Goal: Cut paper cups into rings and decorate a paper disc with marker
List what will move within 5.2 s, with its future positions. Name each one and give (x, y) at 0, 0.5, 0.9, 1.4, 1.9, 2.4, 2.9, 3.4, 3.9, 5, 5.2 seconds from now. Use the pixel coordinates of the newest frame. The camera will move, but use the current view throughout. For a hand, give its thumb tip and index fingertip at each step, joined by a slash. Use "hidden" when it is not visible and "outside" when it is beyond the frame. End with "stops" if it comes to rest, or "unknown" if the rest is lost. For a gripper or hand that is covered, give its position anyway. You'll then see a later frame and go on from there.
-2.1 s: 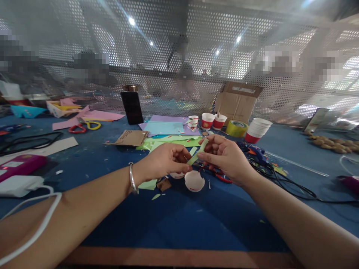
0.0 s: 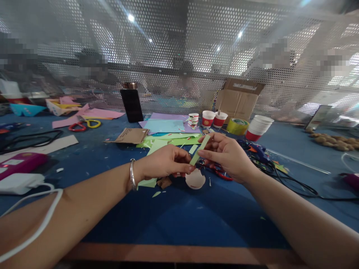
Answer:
light green paper strip: (200, 150) (200, 152) (188, 146) (187, 143) (187, 139) (187, 142) (190, 149) (192, 148) (190, 150) (196, 154) (195, 157)
small dark thread snips: hidden hidden (195, 161) (206, 158) (202, 144) (201, 144) (203, 146) (204, 147) (203, 138) (205, 137) (205, 141)
left hand: (198, 171)/(189, 173) (198, 172)/(190, 173) (195, 153)/(188, 155) (193, 146)/(187, 149) (192, 142)/(185, 146) (191, 145)/(186, 149) (197, 154)/(190, 156) (195, 154)/(191, 154) (198, 153)/(191, 150) (198, 165)/(194, 156) (199, 170)/(194, 161)
right hand: (197, 154)/(199, 143) (197, 154)/(200, 148) (199, 154)/(201, 153) (203, 162)/(205, 164) (199, 146)/(199, 145) (199, 144)/(199, 148) (198, 149)/(199, 154) (198, 150)/(198, 155) (200, 142)/(202, 143) (200, 148)/(206, 137) (199, 149)/(204, 138)

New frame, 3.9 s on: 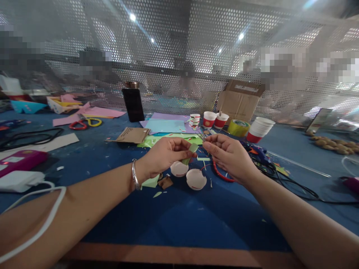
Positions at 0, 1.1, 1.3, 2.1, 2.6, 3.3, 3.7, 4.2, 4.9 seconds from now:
light green paper strip: (192, 151) (198, 155) (197, 157) (196, 147) (197, 153) (195, 152) (195, 153) (199, 156) (201, 157)
small dark thread snips: (206, 139) (208, 138) (208, 142) (205, 144) (210, 140) (210, 140) (205, 146) stops
left hand: (200, 154)/(193, 150) (200, 166)/(196, 157) (201, 170)/(196, 162) (197, 142)/(195, 144) (204, 148)/(195, 155) (199, 145)/(196, 137) (197, 141)/(194, 145) (205, 147)/(198, 148) (204, 148)/(198, 149)
right hand: (203, 142)/(204, 144) (202, 149)/(209, 138) (201, 150)/(207, 138) (197, 150)/(200, 150) (201, 149)/(205, 150) (203, 147)/(204, 147) (198, 149)/(203, 154) (197, 151)/(208, 160) (198, 150)/(208, 162)

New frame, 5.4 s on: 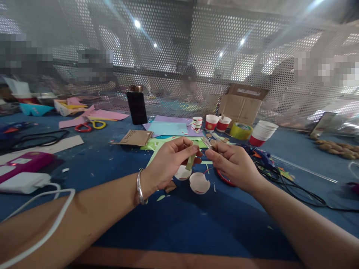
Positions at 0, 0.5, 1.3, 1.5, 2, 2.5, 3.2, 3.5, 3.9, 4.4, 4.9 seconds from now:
light green paper strip: (191, 161) (198, 150) (193, 149) (196, 147) (197, 147) (199, 149) (204, 147) (201, 146) (198, 147) stops
left hand: (203, 146)/(196, 152) (206, 151)/(201, 155) (203, 151)/(199, 153) (202, 150)/(200, 154) (203, 147)/(202, 149) (205, 150)/(206, 151) (205, 151)/(210, 151) (204, 148)/(205, 151) (202, 148)/(202, 155) (202, 151)/(204, 154) (201, 147)/(202, 149)
right hand: (205, 151)/(216, 163) (203, 154)/(215, 165) (202, 157)/(217, 168) (203, 155)/(217, 168) (204, 154)/(213, 162) (205, 152)/(208, 159) (209, 148)/(213, 159) (210, 146)/(213, 156) (205, 151)/(214, 162) (205, 152)/(218, 164) (206, 150)/(214, 160)

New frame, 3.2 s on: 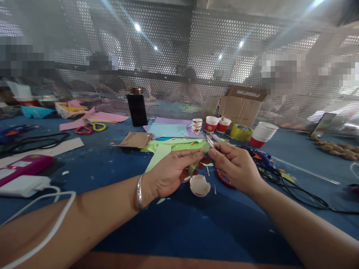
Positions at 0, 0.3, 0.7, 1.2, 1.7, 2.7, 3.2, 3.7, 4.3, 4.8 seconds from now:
light green paper strip: (204, 149) (201, 148) (199, 149) (198, 149) (196, 149) (195, 138) (196, 142) (194, 143) (194, 152) (193, 152)
small dark thread snips: (213, 145) (214, 144) (210, 149) (210, 151) (211, 149) (205, 160) (204, 164) (205, 161) stops
left hand: (206, 153)/(210, 153) (204, 151)/(206, 153) (202, 150)/(202, 157) (203, 153)/(204, 157) (201, 149)/(202, 151) (201, 143)/(202, 140) (201, 145)/(206, 143) (201, 145)/(200, 134) (200, 144)/(199, 145) (199, 147)/(200, 151)
right hand: (209, 150)/(213, 161) (211, 148)/(214, 158) (206, 153)/(215, 164) (205, 155)/(219, 166) (206, 153)/(215, 162) (198, 165)/(196, 160) (198, 166)/(196, 167) (197, 165)/(195, 161) (197, 166)/(200, 168) (197, 167)/(198, 168)

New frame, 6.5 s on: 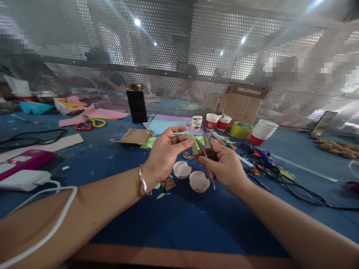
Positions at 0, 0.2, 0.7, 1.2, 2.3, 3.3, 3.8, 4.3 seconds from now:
light green paper strip: (194, 144) (193, 145) (194, 143) (191, 140) (189, 140) (190, 148) (192, 151) (189, 153)
small dark thread snips: (207, 149) (207, 149) (208, 149) (213, 146) (210, 158) (211, 153) (210, 153) (213, 143)
left hand: (196, 140)/(187, 129) (195, 142)/(187, 129) (199, 147)/(191, 135) (194, 146)/(195, 137) (192, 140)/(189, 142) (198, 146)/(195, 147) (202, 149)/(199, 151) (201, 149)/(194, 150)
right hand: (195, 157)/(199, 157) (196, 159)/(200, 157) (198, 159)/(201, 156) (201, 153)/(204, 152) (201, 150)/(196, 163) (210, 141)/(198, 166) (207, 143)/(208, 169) (207, 143)/(212, 155)

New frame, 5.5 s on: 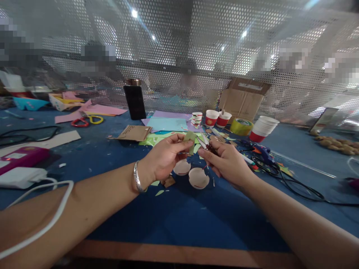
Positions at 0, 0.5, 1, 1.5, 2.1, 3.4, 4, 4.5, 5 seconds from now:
light green paper strip: (190, 139) (190, 137) (186, 135) stops
left hand: (198, 141)/(192, 141) (197, 140)/(189, 140) (190, 134)/(184, 136) (191, 137)/(186, 137) (194, 138)/(191, 140) (190, 139)/(185, 134) (190, 136)/(186, 137) stops
right hand: (197, 150)/(209, 157) (199, 150)/(207, 155) (196, 152)/(206, 161) (197, 151)/(207, 162) (199, 148)/(201, 161) (198, 151)/(213, 160) (196, 153)/(210, 163) stops

